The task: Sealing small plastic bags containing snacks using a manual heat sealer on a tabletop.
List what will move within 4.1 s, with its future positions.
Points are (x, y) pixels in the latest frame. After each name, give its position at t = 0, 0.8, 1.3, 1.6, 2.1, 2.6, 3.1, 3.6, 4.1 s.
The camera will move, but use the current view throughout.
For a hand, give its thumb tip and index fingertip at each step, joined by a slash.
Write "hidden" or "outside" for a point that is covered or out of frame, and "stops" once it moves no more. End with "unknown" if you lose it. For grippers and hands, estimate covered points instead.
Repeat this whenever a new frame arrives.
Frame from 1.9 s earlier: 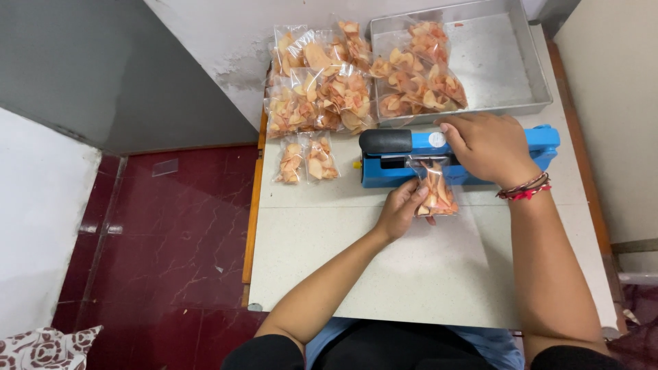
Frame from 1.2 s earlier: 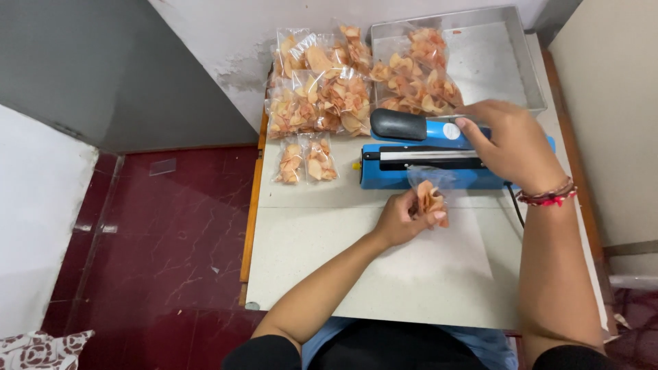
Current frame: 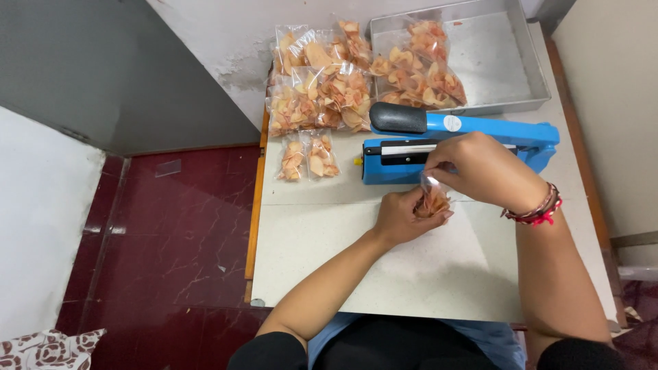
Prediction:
small clear bag of chips: (434, 197) (433, 194) (440, 197) (438, 189) stops
left hand: (448, 214)/(427, 209) (447, 211)/(427, 205) (441, 208)/(436, 204) (438, 197)/(439, 192) (440, 188)/(442, 188) (446, 188)/(442, 190) (443, 185)/(441, 187) stops
right hand: (432, 171)/(432, 180) (444, 179)/(445, 171) (459, 156)/(461, 162) (475, 105)/(478, 113) (468, 100)/(488, 126) (425, 99)/(440, 130) (427, 112)/(443, 133) (423, 113)/(447, 124) (425, 111)/(444, 132)

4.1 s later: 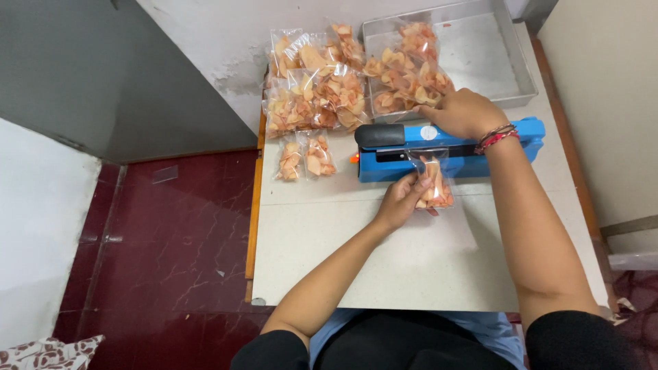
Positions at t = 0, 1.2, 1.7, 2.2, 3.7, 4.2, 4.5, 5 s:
small clear bag of chips: (433, 181) (432, 180) (432, 181) (432, 180) (427, 196) stops
left hand: (434, 175)/(437, 181) (438, 187)/(436, 176) (435, 186)/(434, 177) (435, 185)/(433, 176) (434, 211)/(426, 192) (435, 209)/(422, 196) (435, 206)/(421, 199) (431, 205)/(423, 189)
right hand: (416, 108)/(436, 129) (417, 111)/(438, 131) (420, 107)/(436, 128) (422, 109)/(434, 129) (426, 169)/(422, 176) (436, 172)/(435, 170) (437, 165)/(429, 175) (445, 163)/(440, 172)

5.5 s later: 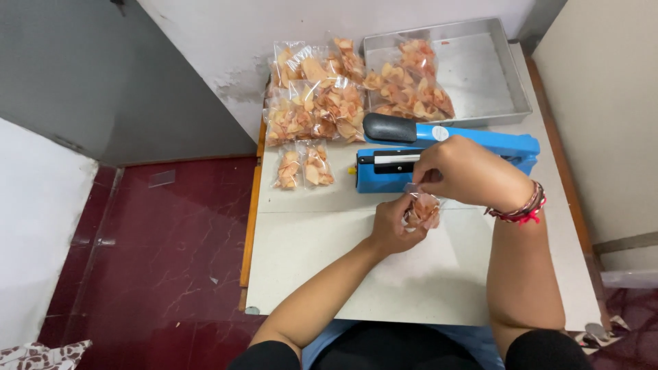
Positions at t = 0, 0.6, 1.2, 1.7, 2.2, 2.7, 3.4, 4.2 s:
small clear bag of chips: (423, 209) (426, 213) (423, 207) (422, 206) (420, 204) (421, 204) (417, 202) (347, 191)
left hand: (429, 221)/(417, 212) (435, 225)/(424, 204) (437, 220)/(426, 195) (435, 219)/(423, 191) (433, 218)/(420, 193) (435, 219)/(421, 199) (429, 217)/(416, 194) (343, 191)/(338, 186)
right hand: (424, 188)/(420, 186) (421, 190)/(419, 189) (424, 189)/(419, 185) (425, 181)/(420, 190) (426, 179)/(417, 188) (437, 176)/(428, 189) (442, 177)/(437, 182) (426, 178)/(443, 172)

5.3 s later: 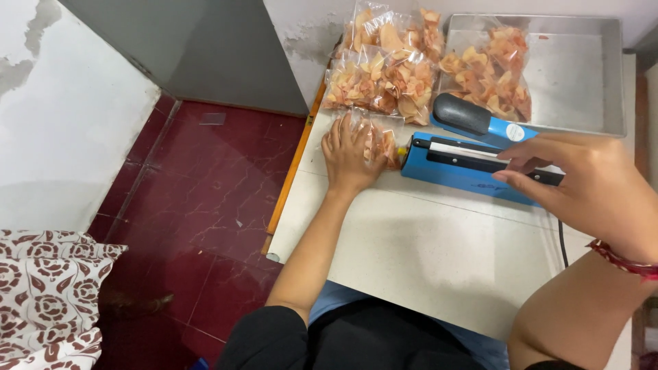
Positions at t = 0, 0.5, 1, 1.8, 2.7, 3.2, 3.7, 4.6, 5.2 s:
small clear bag of chips: hidden hidden hidden hidden (516, 97) (519, 97) (564, 52) (476, 206) (473, 205)
left hand: (385, 154)/(368, 125) (385, 154)/(351, 119) (384, 154)/(359, 121) (380, 156)/(356, 116) (380, 147)/(384, 130) (395, 156)/(402, 147) (396, 159)/(394, 146) (481, 220)/(485, 190) (481, 201)/(477, 198)
right hand: (498, 177)/(502, 163) (494, 180)/(497, 161) (493, 182)/(496, 164) (492, 184)/(495, 162) (598, 96)/(570, 120) (545, 104)/(524, 93) (620, 46)/(607, 29) (491, 201)/(495, 194) (498, 191)/(495, 194)

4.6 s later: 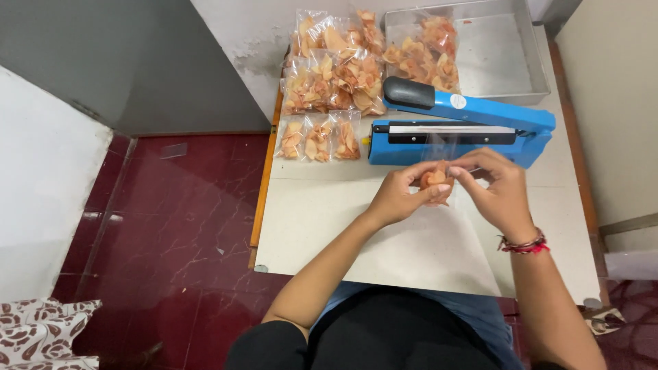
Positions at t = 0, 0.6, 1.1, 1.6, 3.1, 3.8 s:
small clear bag of chips: (438, 177) (437, 180) (441, 167) (442, 167) (441, 162) (438, 163)
left hand: (445, 189)/(443, 162) (443, 174)/(439, 173) (444, 147)/(446, 162) (439, 154)/(441, 167) (450, 151)/(447, 158) (437, 157)/(424, 157)
right hand: (450, 169)/(452, 163) (456, 162)/(453, 166) (462, 143)/(461, 152) (467, 147)/(475, 153) (455, 79)/(482, 106) (453, 83)/(478, 110)

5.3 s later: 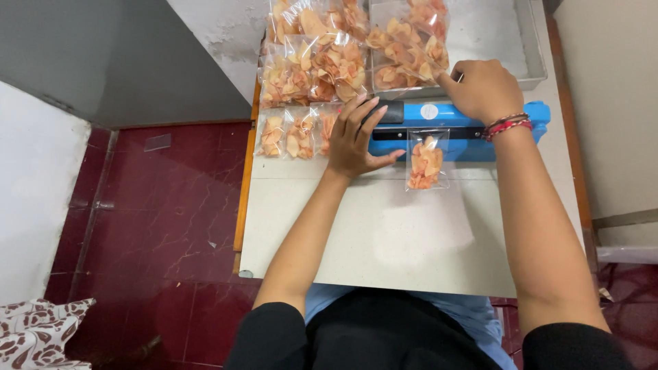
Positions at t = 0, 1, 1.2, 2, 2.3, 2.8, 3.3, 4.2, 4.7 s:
left hand: (405, 148)/(385, 109) (407, 146)/(385, 111) (406, 145)/(386, 108) (395, 131)/(391, 95) (398, 129)/(393, 93) (396, 137)/(389, 103) (398, 142)/(387, 108) (407, 149)/(387, 108) (414, 145)/(394, 106)
right hand: (439, 73)/(456, 96) (482, 131)/(483, 156) (448, 156)/(440, 171) (418, 171)/(419, 168) (423, 169)/(421, 163) (423, 169)/(420, 162) (423, 170)/(420, 159) (425, 170)/(420, 161) (436, 162)/(430, 158)

